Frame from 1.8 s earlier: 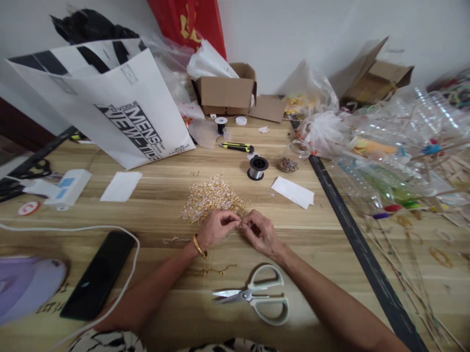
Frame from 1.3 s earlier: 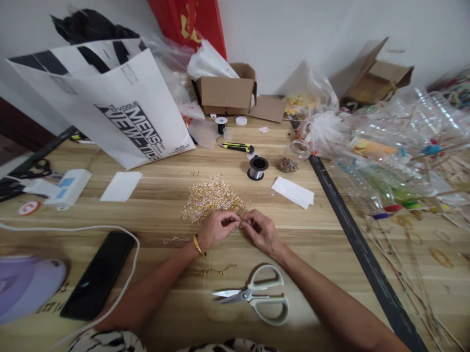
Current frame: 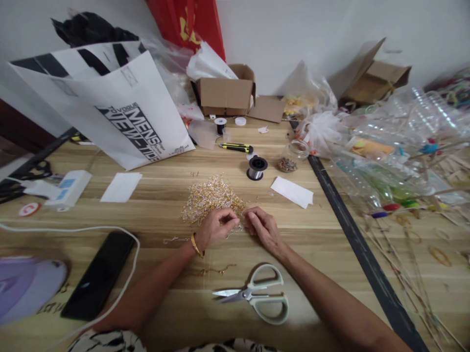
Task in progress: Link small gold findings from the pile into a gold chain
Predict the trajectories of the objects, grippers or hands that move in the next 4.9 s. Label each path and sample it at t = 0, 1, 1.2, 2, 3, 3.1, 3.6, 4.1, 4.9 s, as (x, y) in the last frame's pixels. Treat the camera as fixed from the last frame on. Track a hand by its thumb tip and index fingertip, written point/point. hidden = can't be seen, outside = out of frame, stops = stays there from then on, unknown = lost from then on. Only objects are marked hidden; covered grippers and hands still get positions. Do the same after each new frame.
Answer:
short gold chain piece: (244, 215) (243, 222) (243, 221) (252, 212) (254, 209) stops
left hand: (240, 221)/(237, 226) (243, 222)/(241, 227) (243, 221)/(241, 226) (237, 234)/(235, 232) (234, 229)/(237, 225) (234, 229)/(236, 226) (234, 225)/(234, 227) (237, 225)/(235, 226) (239, 226)/(238, 225)
right hand: (251, 215)/(245, 219) (242, 229)/(243, 222) (243, 225)/(243, 224) (256, 210)/(255, 213) (258, 208)/(256, 210) (258, 208)/(256, 210) (258, 207)/(257, 209) (260, 205)/(259, 208) (257, 208)/(256, 210)

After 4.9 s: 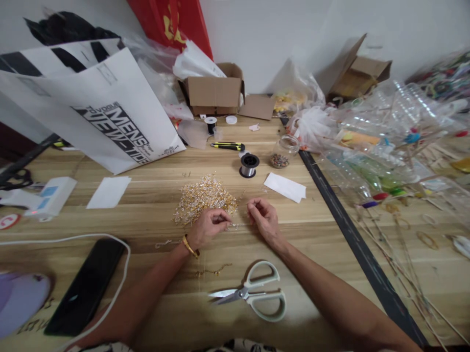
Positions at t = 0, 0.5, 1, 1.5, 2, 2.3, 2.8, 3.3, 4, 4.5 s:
short gold chain piece: (248, 205) (247, 206) (239, 214) (233, 217) (238, 212) (239, 212) (242, 208) stops
left hand: (232, 224)/(231, 224) (232, 223)/(233, 222) (230, 221)/(233, 220) (228, 220)/(233, 219) (228, 220)/(236, 216) (226, 220)/(236, 215) (226, 220)/(236, 216) (228, 221)/(237, 218) stops
right hand: (249, 205)/(249, 208) (250, 205)/(249, 207) (242, 217)/(239, 217) (239, 221)/(235, 220) (244, 214)/(240, 216) (243, 214)/(241, 216) (245, 210)/(242, 211) stops

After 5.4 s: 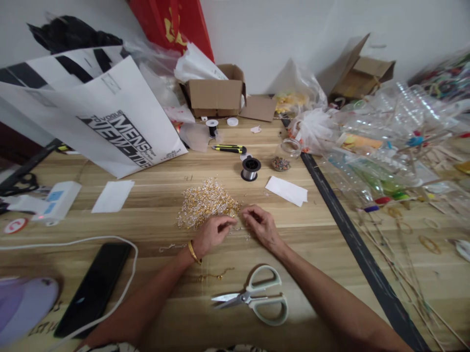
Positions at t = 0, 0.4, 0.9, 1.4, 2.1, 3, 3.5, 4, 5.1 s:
short gold chain piece: (242, 212) (242, 213) (241, 213) (242, 213) (238, 220) (235, 226) (235, 223) (240, 216) (241, 216)
left hand: (230, 227)/(238, 224) (231, 230)/(239, 227) (237, 230)/(237, 232) (236, 230)/(237, 232) (233, 226)/(235, 227) (232, 225)/(233, 231) (233, 223)/(234, 227) (231, 215)/(232, 217) (233, 212)/(232, 217)
right hand: (245, 216)/(242, 215) (245, 215)/(242, 215) (244, 216)/(241, 216) (245, 216)/(242, 215) (242, 221)/(239, 224) (238, 227)/(233, 229) (240, 225)/(235, 227) (244, 219)/(241, 222) (244, 219)/(241, 221)

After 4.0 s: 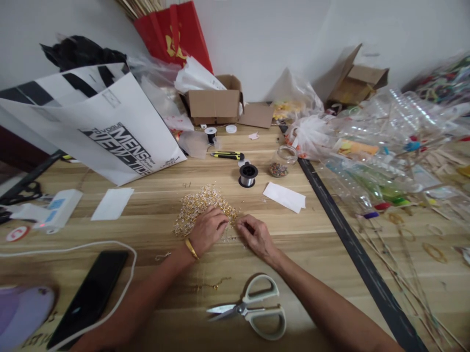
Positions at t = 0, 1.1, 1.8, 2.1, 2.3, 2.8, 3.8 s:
small gold finding: hidden hidden (226, 216) (226, 218) (227, 218) (227, 218) (232, 225)

